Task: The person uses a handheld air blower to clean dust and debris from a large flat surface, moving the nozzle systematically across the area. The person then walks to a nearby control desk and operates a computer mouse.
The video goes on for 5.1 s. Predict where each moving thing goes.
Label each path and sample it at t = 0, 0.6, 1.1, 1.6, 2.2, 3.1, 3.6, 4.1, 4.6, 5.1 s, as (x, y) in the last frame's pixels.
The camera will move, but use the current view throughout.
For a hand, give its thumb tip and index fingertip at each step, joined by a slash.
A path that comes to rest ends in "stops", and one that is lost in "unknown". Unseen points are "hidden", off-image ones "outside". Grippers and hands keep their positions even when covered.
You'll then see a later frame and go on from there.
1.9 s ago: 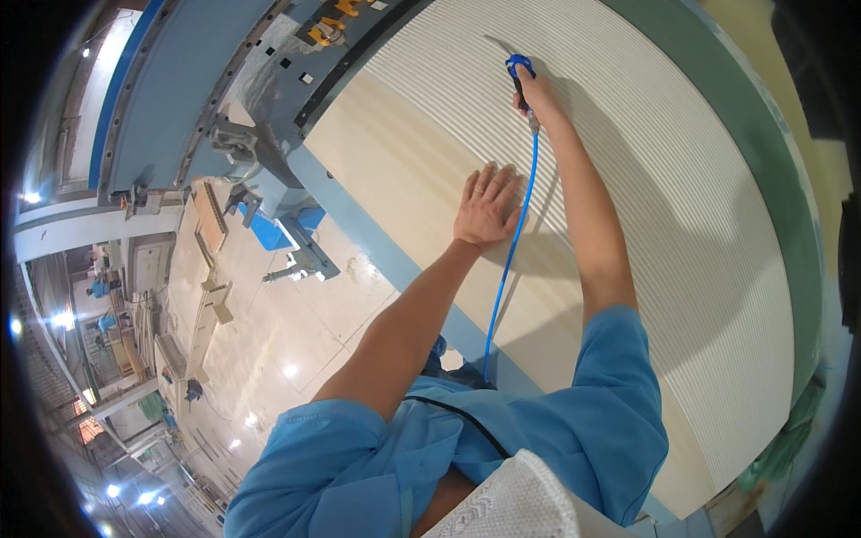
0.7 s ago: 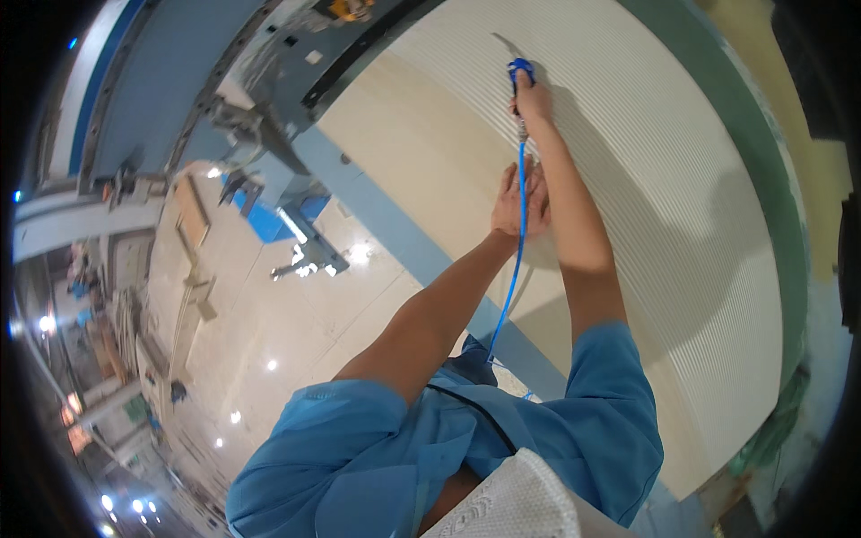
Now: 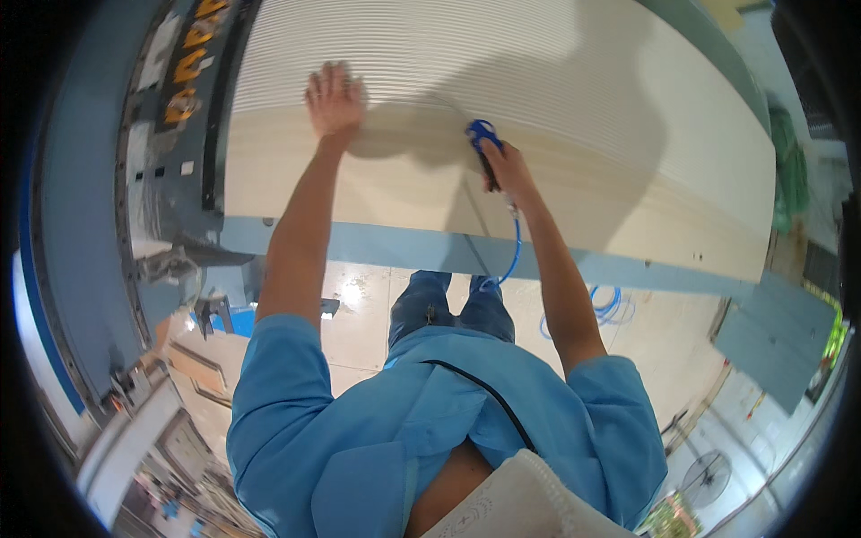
blue air blow gun with hose: (486, 145) (600, 180) (607, 103) (639, 91) (669, 47) (610, 26) (618, 44) (609, 61) (537, 53) (420, 19)
left hand: (356, 82)/(339, 63) (388, 59)/(370, 38) (487, 50)/(476, 26) (478, 54)/(469, 29) (472, 57)/(466, 31) (477, 57)/(470, 31) (484, 57)/(478, 32) (493, 53)/(485, 29) (317, 50)/(299, 37) (314, 47)/(297, 35)
right hand: (494, 139)/(493, 158) (607, 175)/(584, 181) (611, 98)/(599, 114) (640, 81)/(623, 91) (667, 44)/(665, 54) (613, 33)/(617, 37) (612, 47)/(621, 53) (594, 59)/(608, 67) (519, 55)/(538, 60) (398, 26)/(425, 21)

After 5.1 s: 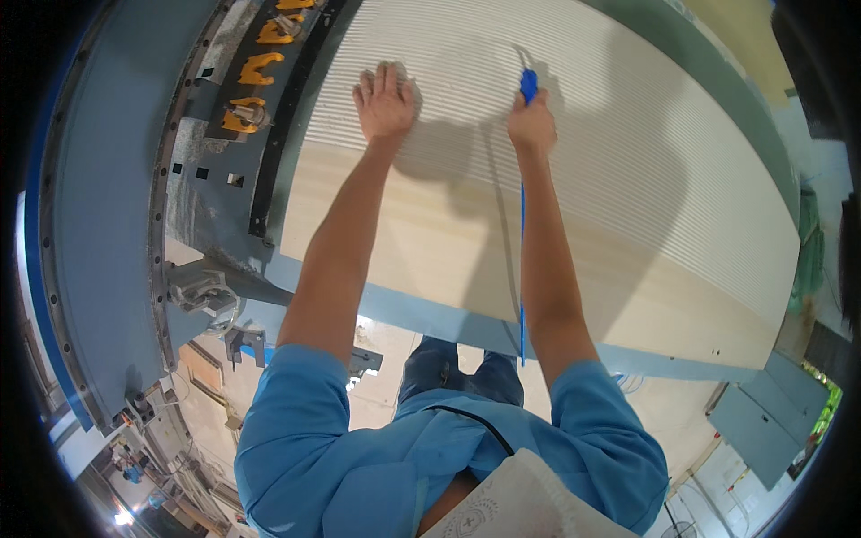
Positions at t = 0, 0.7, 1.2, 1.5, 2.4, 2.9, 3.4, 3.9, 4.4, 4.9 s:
blue air blow gun with hose: (529, 87) (475, 61) (482, 26) (583, 67) (503, 0) (590, 37) (630, 77) (652, 119) (648, 149) (626, 182)
right hand: (508, 90)/(532, 89) (475, 69)/(490, 61) (486, 37)/(504, 34) (566, 65)/(580, 73) (502, 5)/(514, 9) (587, 43)/(592, 50) (618, 76)/(624, 86) (635, 108)/(643, 120) (636, 146)/(639, 156) (614, 177)/(621, 186)

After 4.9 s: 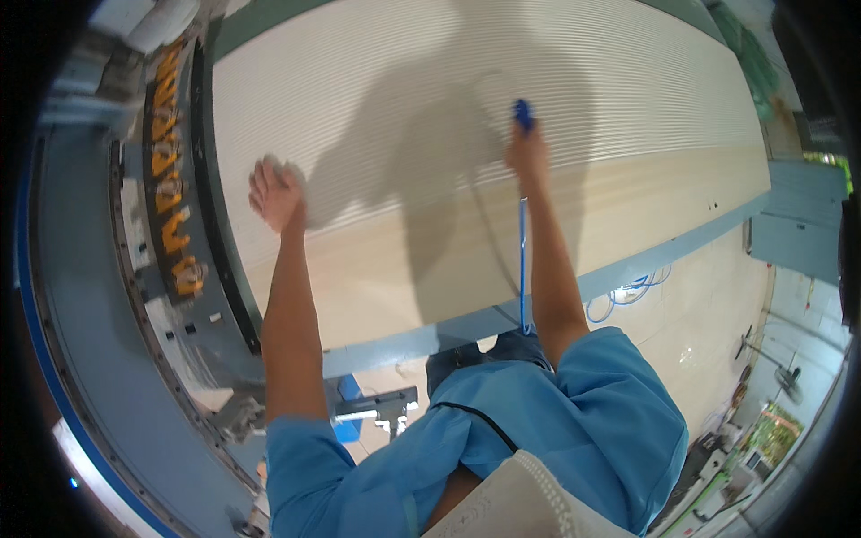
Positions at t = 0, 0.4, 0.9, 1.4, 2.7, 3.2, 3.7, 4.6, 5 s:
blue air blow gun with hose: (523, 117) (387, 220) (399, 297) (369, 253) (722, 308) (753, 266) (770, 249) (769, 177) (770, 148)
left hand: (286, 166)/(265, 156) (279, 168)/(261, 158) (289, 278)/(266, 267) (327, 292)/(300, 287) (666, 198)/(661, 172) (707, 192)/(707, 172) (736, 178)/(737, 162) (749, 151)/(746, 138) (746, 147)/(743, 135)
right hand: (508, 121)/(522, 122) (404, 220)/(413, 208) (406, 298)/(410, 296) (378, 268)/(387, 250) (723, 312)/(715, 310) (753, 266)/(751, 270) (771, 251)/(765, 252) (770, 179)/(769, 175) (772, 154)/(768, 148)

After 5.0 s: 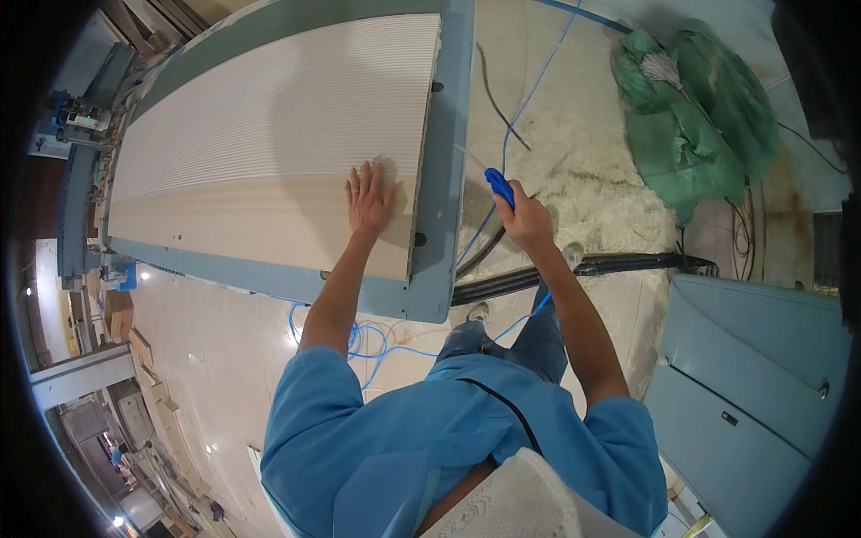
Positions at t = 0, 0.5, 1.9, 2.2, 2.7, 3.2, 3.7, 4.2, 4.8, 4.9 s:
blue air blow gun with hose: (499, 187) (471, 68) (486, 84) (477, 55) (441, 54) (426, 75) (440, 148) (462, 251) (499, 344) (518, 340)
left hand: (393, 186)/(378, 162) (395, 141)/(374, 128) (413, 44)/(397, 35) (398, 75)/(381, 66) (327, 231)/(307, 244) (341, 225)/(320, 238) (370, 263)/(347, 259) (413, 410)/(411, 414) (461, 402)/(462, 394) (480, 406)/(477, 396)
right hand: (494, 200)/(504, 189) (470, 73)/(475, 68) (489, 81)/(486, 92) (476, 58)/(476, 70) (440, 57)/(442, 70) (424, 79)/(431, 88) (437, 157)/(447, 162) (456, 253)/(470, 259) (496, 348)/(499, 344) (517, 351)/(516, 347)

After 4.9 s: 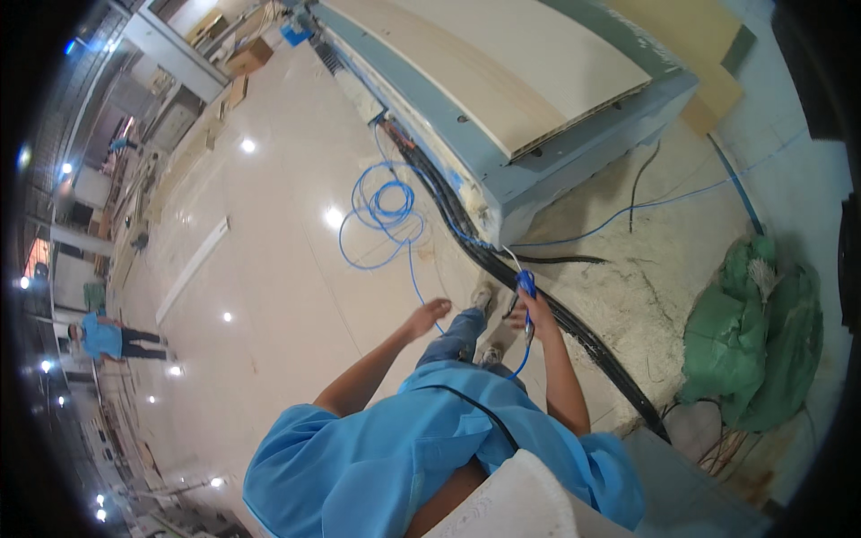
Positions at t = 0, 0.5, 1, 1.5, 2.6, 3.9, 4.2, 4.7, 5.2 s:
blue air blow gun with hose: (526, 286) (524, 365) (397, 356) (415, 353) stops
left hand: (448, 307)/(450, 305) (476, 406)/(474, 399) (420, 378)/(418, 377) (394, 399)/(387, 402) outside outside stops
right hand: (520, 289)/(517, 293) (503, 370)/(498, 371) (410, 470)/(410, 469) (378, 500)/(378, 497) outside outside stops

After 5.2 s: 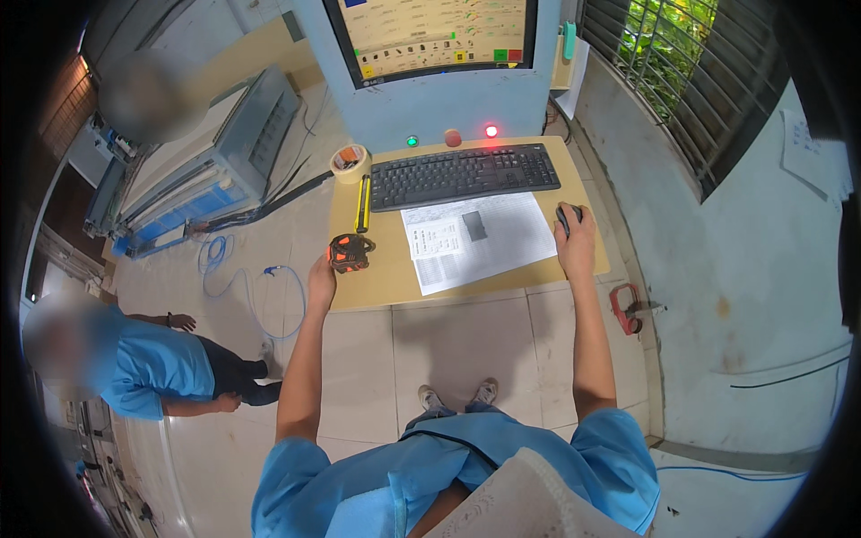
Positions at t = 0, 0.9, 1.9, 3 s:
black computer mouse: (568, 218) (606, 216) hidden hidden
left hand: (329, 250)/(340, 252) (361, 254)/(375, 258) (237, 361)/(241, 364) (266, 151)/(270, 154)
right hand: (560, 225)/(564, 204) (605, 295)/(607, 295) (338, 206)/(339, 211) (321, 142)/(323, 146)

